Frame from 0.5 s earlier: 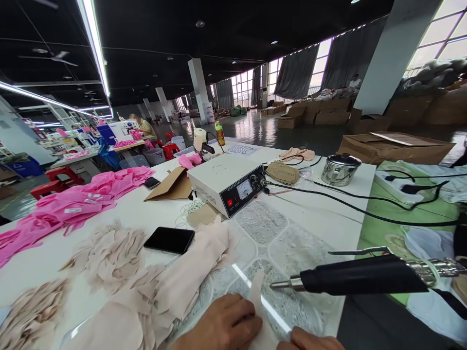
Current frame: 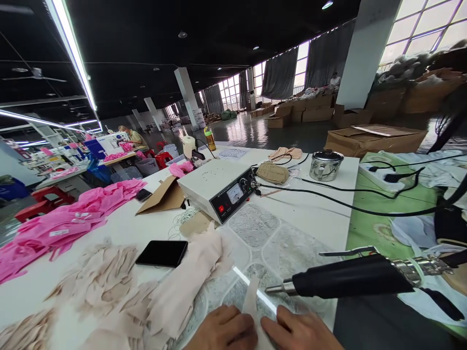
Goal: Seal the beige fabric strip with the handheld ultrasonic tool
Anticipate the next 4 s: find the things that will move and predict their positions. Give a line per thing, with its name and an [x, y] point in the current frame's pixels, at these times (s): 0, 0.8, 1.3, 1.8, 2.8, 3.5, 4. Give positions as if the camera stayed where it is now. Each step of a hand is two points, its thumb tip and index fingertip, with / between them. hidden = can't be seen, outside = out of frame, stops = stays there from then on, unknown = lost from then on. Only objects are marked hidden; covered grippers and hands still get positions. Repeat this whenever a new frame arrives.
black handheld ultrasonic tool: [347, 277] [347, 277] [347, 277] [347, 277] [301, 284] [307, 282] [302, 286]
beige fabric strip: [253, 316] [251, 318] [253, 315] [256, 322] stops
left hand: [253, 345]/[255, 338] outside/[255, 344] outside/[255, 345] outside outside outside outside

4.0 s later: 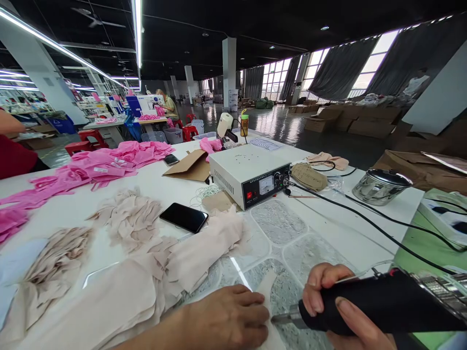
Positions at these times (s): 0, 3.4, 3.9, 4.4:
black handheld ultrasonic tool: [369, 304] hidden hidden [392, 286]
beige fabric strip: [269, 311] [269, 300] [268, 297] [268, 293]
left hand: [263, 342]/[262, 338] [252, 313]/[257, 310] unknown

